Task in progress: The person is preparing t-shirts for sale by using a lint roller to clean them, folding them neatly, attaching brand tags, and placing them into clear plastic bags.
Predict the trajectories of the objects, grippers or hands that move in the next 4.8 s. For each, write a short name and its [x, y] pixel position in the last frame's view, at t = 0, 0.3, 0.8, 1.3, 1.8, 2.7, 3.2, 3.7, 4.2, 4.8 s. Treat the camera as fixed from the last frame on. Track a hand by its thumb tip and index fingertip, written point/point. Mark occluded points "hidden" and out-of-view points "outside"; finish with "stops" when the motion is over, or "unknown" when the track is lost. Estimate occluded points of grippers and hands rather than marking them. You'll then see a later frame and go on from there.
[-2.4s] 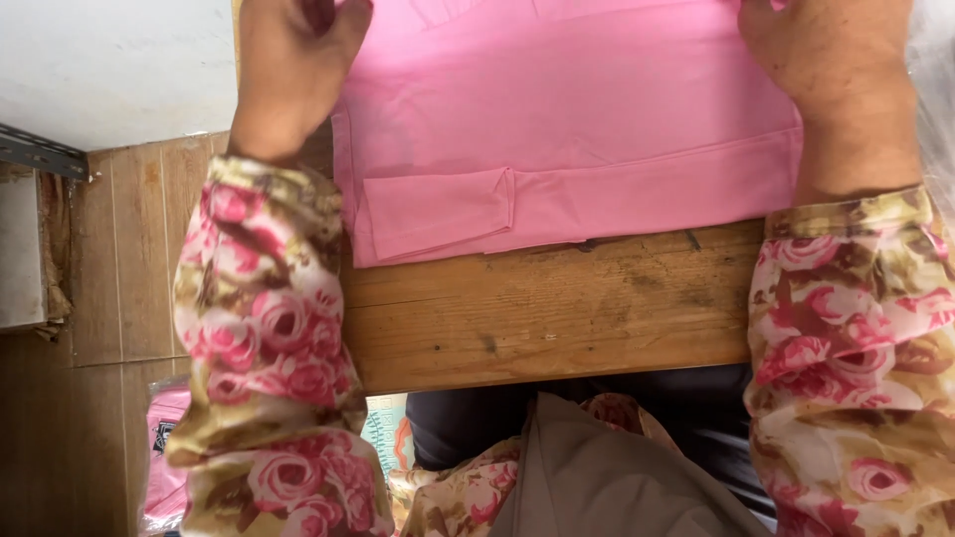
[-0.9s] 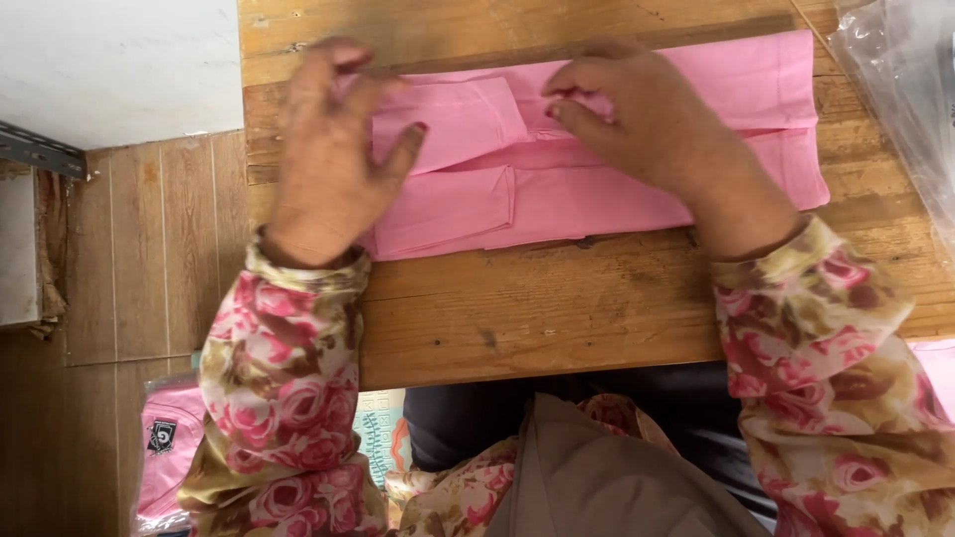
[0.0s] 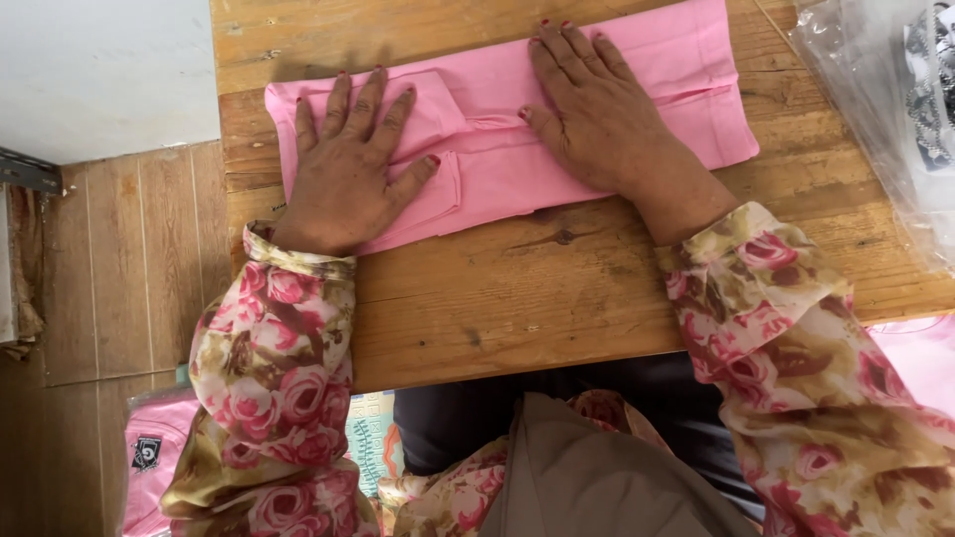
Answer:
pink t-shirt: [510, 131] [510, 130] [504, 128] [518, 125] [516, 123] [605, 84] [628, 89] [621, 89] stops
left hand: [431, 163]/[407, 91] [429, 163]/[405, 92] [421, 161]/[395, 89] [324, 221]/[278, 230] [336, 230]/[315, 242] [582, 85]/[557, 7] [612, 134]/[582, 58] [619, 111]/[594, 36] [622, 127]/[600, 45] [726, 156]/[716, 88]
right hand: [530, 101]/[542, 32] [582, 59]/outside [601, 46]/outside [498, 81]/[506, 4] [358, 169]/[354, 96] [695, 18]/[704, 17] outside [620, 41]/outside [627, 44]/outside outside

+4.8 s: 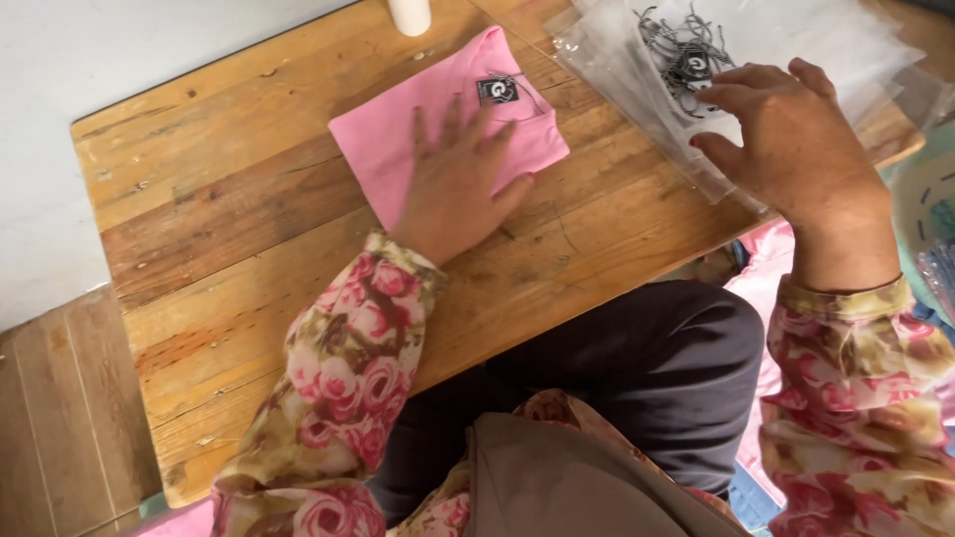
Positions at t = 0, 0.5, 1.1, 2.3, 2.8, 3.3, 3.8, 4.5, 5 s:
clear plastic bag: hidden [693, 95] [674, 94] [279, 183] [351, 217] [321, 196] [341, 191] [331, 189] [325, 185]
clear plastic tub of brand tags: [689, 63] [780, 21] [776, 20] [605, 86] stops
left hand: [532, 177]/[511, 128] [697, 161]/[695, 149] [531, 155]/[532, 147] [168, 157]/[76, 117] [332, 228]/[307, 214] [343, 228]/[284, 174] [344, 262]/[278, 189] [289, 272]/[216, 191] [223, 311]/[237, 234]
right hand: [699, 142]/[699, 103] [836, 60]/[829, 46] [810, 58]/[795, 58] [418, 114]/[401, 119] [456, 155]/[472, 138] [421, 153]/[415, 145] [455, 97]/[454, 90] [497, 87]/[466, 83] [470, 83]/[454, 70]

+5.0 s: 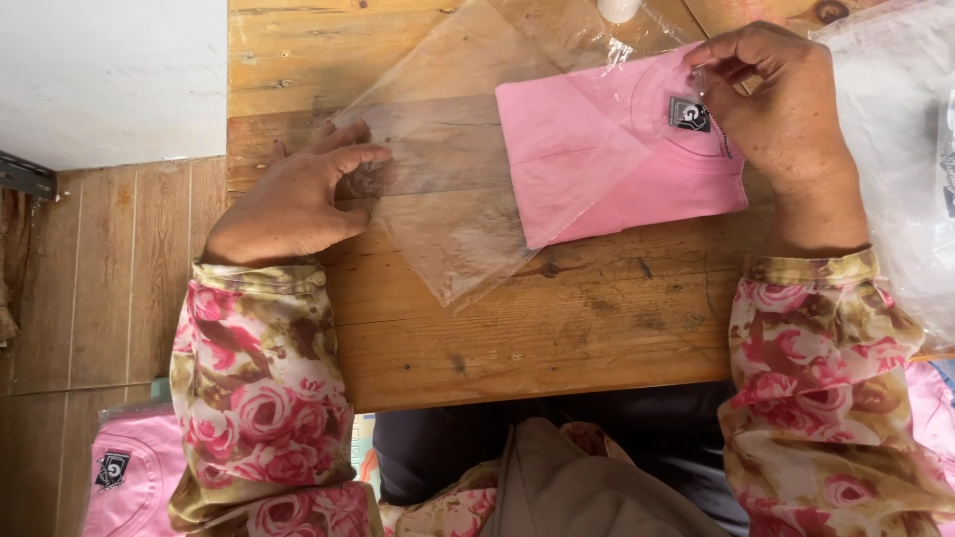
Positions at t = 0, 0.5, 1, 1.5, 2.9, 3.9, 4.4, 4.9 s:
pink t-shirt: [621, 146] [621, 146] [621, 146] [621, 146] [623, 152] [630, 174] [628, 179] [619, 189]
clear plastic bag: [500, 137] [514, 136] [470, 141] [446, 147] [384, 128] [388, 125] [388, 119] [416, 134]
left hand: [351, 228]/[388, 154] [372, 187]/[375, 181] [273, 103]/[276, 98] [220, 67]/[203, 35] [534, 251]/[525, 165] [510, 229]/[521, 173] [488, 194]/[483, 194] [526, 235]/[520, 227]
right hand: [697, 82]/[691, 63] [711, 70]/[720, 55] [762, 83]/[769, 68] [683, 43]/[678, 59] [599, 113]/[597, 68] [614, 126]/[613, 113] [614, 128]/[608, 119] [607, 139]/[604, 135]

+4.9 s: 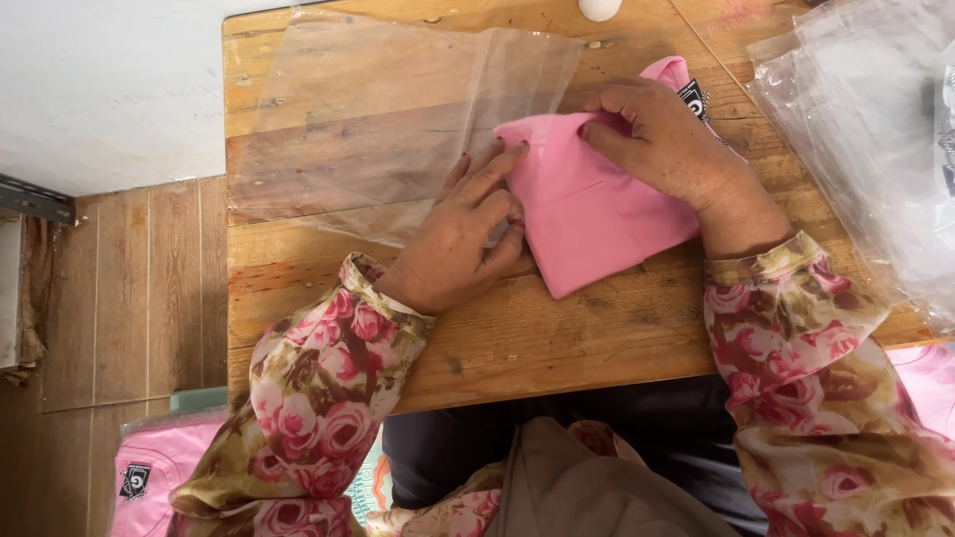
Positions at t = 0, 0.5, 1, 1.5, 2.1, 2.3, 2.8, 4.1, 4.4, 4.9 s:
pink t-shirt: [609, 182] [610, 143] [614, 157] [604, 157] [582, 169] [563, 169] [543, 169] [402, 148] [380, 141] [364, 146]
clear plastic bag: [403, 137] [428, 145] [429, 158] [427, 157] [423, 153] [422, 152] [424, 153] [420, 148] [416, 144] [407, 149]
left hand: [516, 231]/[510, 224] [546, 259]/[543, 248] [531, 235]/[516, 159] [536, 239]/[524, 163] [566, 270]/[544, 171] [566, 267]/[543, 173] [562, 259]/[554, 172] [532, 217]/[557, 164] [535, 221]/[564, 166] [541, 231]/[555, 170]
right hand: [593, 133]/[590, 129] [608, 90]/[600, 88] [609, 239]/[603, 211] [600, 227]/[580, 202] [636, 222]/[602, 166] [602, 219]/[574, 165] [647, 219]/[624, 168] [548, 222]/[508, 177] [537, 220]/[498, 178] [525, 210]/[489, 169]

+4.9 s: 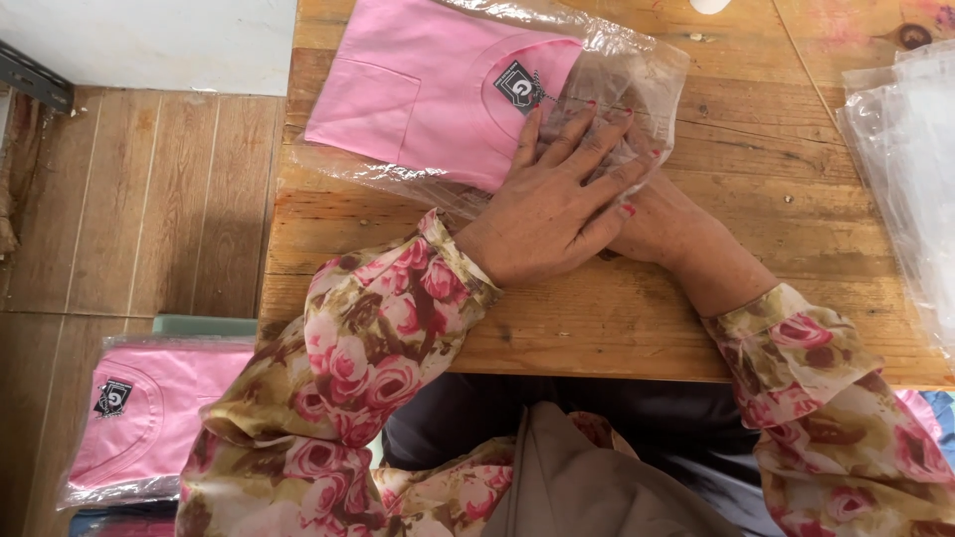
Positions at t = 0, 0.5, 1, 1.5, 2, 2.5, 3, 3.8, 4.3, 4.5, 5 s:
pink t-shirt: [437, 92] [447, 92] [454, 101] [477, 109] [529, 143] [540, 136] [541, 155] [546, 180] [533, 173] [545, 168] [564, 129]
clear plastic bag: [485, 104] [502, 115] [515, 104] [535, 110] [559, 124] [578, 119] [568, 133] [545, 145] [536, 139] [544, 127] [562, 102]
left hand: [620, 213]/[645, 152] [424, 35]/outside [396, 49]/[361, 30] [443, 92]/[416, 49] [416, 84]/[416, 38] [395, 91]/[407, 59] [423, 146]/[428, 91] [439, 139]/[449, 114] [451, 27]/[461, 21] [452, 23]/[462, 13] outside
right hand: [601, 189]/[569, 141] [706, 111]/[669, 114] [680, 175]/[694, 51] [716, 202]/[717, 55] unknown

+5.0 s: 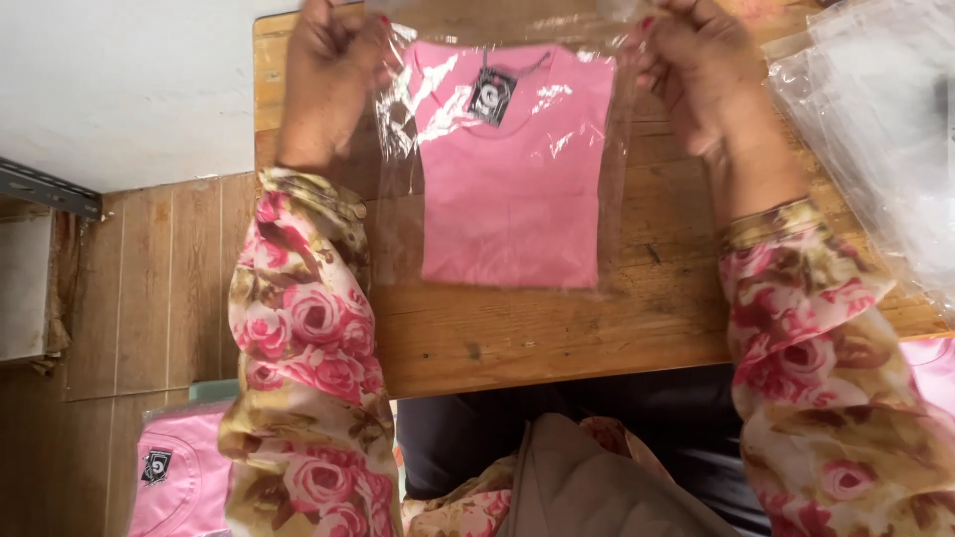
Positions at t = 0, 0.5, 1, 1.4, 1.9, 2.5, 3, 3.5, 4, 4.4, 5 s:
pink t-shirt: [510, 167] [565, 61] [554, 194] [552, 209] [555, 191] [550, 194] [550, 189] [551, 188] [551, 197] [556, 207] [590, 217]
clear plastic bag: [504, 142] [565, 51] [547, 240] [541, 216] [540, 194] [538, 199] [536, 194] [539, 190] [539, 200] [541, 211] [574, 207]
left hand: [382, 27]/[374, 11] [352, 66]/[342, 37] [434, 360]/[437, 342] [419, 299]/[425, 282] [487, 286]/[493, 239] [566, 322]/[553, 243] [568, 321]/[555, 237] [543, 293]/[517, 215] [536, 297]/[513, 219] [534, 328]/[513, 223] [423, 232]/[421, 216]
right hand: [654, 38]/outside [839, 7]/[800, 2] [690, 364]/[664, 335] [685, 273]/[680, 270] [656, 243]/[668, 217] [568, 222]/[562, 156] [558, 202]/[567, 143] [560, 199]/[569, 140] [660, 321]/[647, 267] [679, 293]/[659, 276] [805, 150]/[767, 149]

